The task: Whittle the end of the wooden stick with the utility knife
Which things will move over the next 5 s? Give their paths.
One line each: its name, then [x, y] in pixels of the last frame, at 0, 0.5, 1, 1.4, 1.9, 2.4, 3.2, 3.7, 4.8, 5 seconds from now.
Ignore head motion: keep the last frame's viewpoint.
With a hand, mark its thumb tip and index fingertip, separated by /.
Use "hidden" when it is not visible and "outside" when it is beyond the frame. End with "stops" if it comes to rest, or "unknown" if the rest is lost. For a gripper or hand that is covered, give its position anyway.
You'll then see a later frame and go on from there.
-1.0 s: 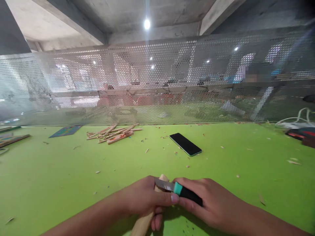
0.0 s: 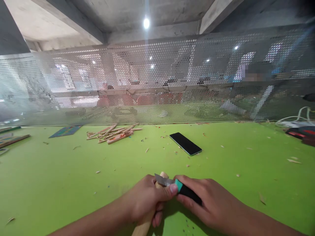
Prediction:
black and teal utility knife: [179, 187] [180, 175] [179, 188] [178, 186] [180, 178] [180, 171] [179, 186] [181, 171] [180, 176] [179, 179]
left hand: [184, 188]/[166, 200] [176, 177]/[163, 198] [181, 193]/[163, 206] [183, 189]/[164, 204] [180, 183]/[162, 203] [180, 179]/[165, 202] [183, 188]/[163, 207] [183, 181]/[168, 205] [180, 181]/[165, 202] [177, 179]/[165, 208]
right hand: [176, 196]/[174, 190] [176, 180]/[179, 183] [176, 199]/[178, 197] [176, 197]/[178, 195] [175, 186]/[179, 189] [175, 176]/[179, 182] [175, 199]/[180, 198] [176, 174]/[180, 177] [175, 184]/[178, 186] [174, 187]/[181, 190]

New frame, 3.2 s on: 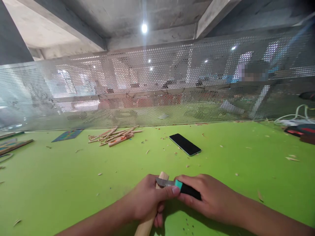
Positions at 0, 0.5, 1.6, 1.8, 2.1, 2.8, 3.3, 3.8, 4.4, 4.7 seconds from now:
wooden stick: [152, 211] [155, 212] [155, 211] [154, 210] [153, 211] [152, 212] [152, 208] [151, 203] [150, 201] [151, 200]
black and teal utility knife: [179, 186] [181, 171] [180, 177] [179, 179] [180, 180] [179, 188] [180, 182] [182, 177] [181, 180] [181, 180]
left hand: [182, 187]/[164, 206] [182, 181]/[168, 205] [179, 181]/[165, 202] [177, 179]/[166, 207] [180, 188]/[165, 204] [182, 195]/[164, 209] [172, 201]/[166, 197] [169, 205]/[174, 183] [164, 192]/[168, 181] [165, 183]/[169, 177]
right hand: [175, 199]/[180, 197] [176, 175]/[181, 178] [175, 184]/[179, 186] [174, 187]/[181, 190] [175, 189]/[182, 191] [175, 201]/[183, 199] [175, 190]/[182, 193] [176, 184]/[184, 189] [176, 189]/[186, 192] [175, 188]/[185, 192]

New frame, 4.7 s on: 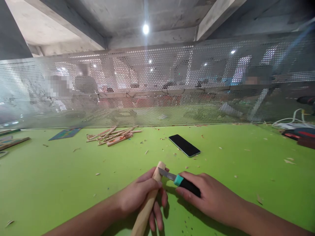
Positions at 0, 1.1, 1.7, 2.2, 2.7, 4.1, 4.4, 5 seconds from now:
wooden stick: [149, 201] [150, 206] [153, 205] [154, 206] [154, 208] [154, 207] [154, 205] [156, 204]
black and teal utility knife: [180, 181] [178, 186] [178, 183] [180, 175] [178, 185] [182, 175] [182, 172] [181, 172]
left hand: [164, 184]/[168, 178] [179, 188]/[165, 204] [178, 184]/[167, 198] [175, 178]/[166, 196] [182, 198]/[169, 202] [174, 183]/[164, 201] [175, 184]/[164, 202] [176, 185]/[168, 200]
right hand: [174, 190]/[184, 193] [175, 193]/[180, 197] [174, 190]/[177, 193] [175, 180]/[181, 187] [175, 194]/[184, 198] [177, 179]/[183, 187] [180, 174]/[178, 169] [180, 173]/[176, 169]

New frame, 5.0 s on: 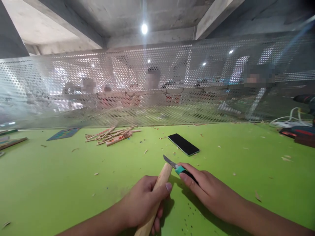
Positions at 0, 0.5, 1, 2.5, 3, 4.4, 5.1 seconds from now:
wooden stick: [155, 203] [156, 200] [155, 193] [141, 207] [144, 207] [146, 207] [146, 207]
black and teal utility knife: [181, 170] [180, 170] [181, 169] [183, 175] [181, 183] [181, 181] [181, 185]
left hand: [175, 183]/[168, 199] [173, 182]/[166, 199] [175, 198]/[165, 190] [162, 169]/[156, 201] [169, 182]/[163, 186] [172, 187]/[167, 192] [174, 182]/[164, 199]
right hand: [179, 172]/[175, 168] [181, 172]/[175, 168] [181, 171]/[178, 165] [178, 180]/[186, 187] [176, 189]/[187, 194] [177, 189]/[187, 193] [178, 194]/[187, 195]

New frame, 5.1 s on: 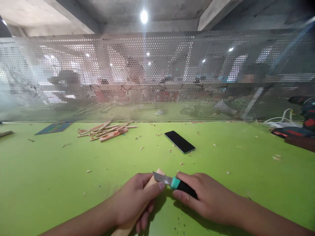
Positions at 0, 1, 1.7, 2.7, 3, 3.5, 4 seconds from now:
left hand: [169, 181]/[158, 198] [172, 189]/[163, 196] [171, 187]/[163, 193] [170, 179]/[162, 195] [168, 180]/[161, 195] [168, 183]/[160, 195] [168, 185]/[161, 198]
right hand: [172, 192]/[180, 193] [170, 198]/[180, 201] [171, 194]/[179, 198] [171, 190]/[178, 195] [170, 190]/[180, 197] stops

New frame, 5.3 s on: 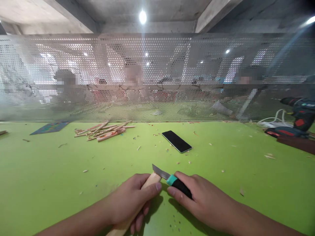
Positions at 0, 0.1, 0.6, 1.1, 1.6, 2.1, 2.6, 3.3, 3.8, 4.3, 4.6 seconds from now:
left hand: [165, 184]/[158, 196] [165, 185]/[159, 196] [164, 185]/[159, 195] [165, 185]/[159, 196] [165, 190]/[159, 196] [164, 189]/[158, 197] [165, 189]/[160, 195] [165, 198]/[159, 197] [165, 183]/[159, 193] [164, 181]/[160, 190] [164, 179]/[158, 190]
right hand: [168, 188]/[178, 194] [168, 188]/[178, 194] [169, 188]/[177, 193] [168, 189]/[177, 193] [167, 188]/[179, 195] [167, 189]/[179, 195] [167, 188]/[177, 193] [167, 187]/[177, 193] [167, 194]/[176, 197] [168, 189]/[173, 192] [169, 188]/[172, 190]

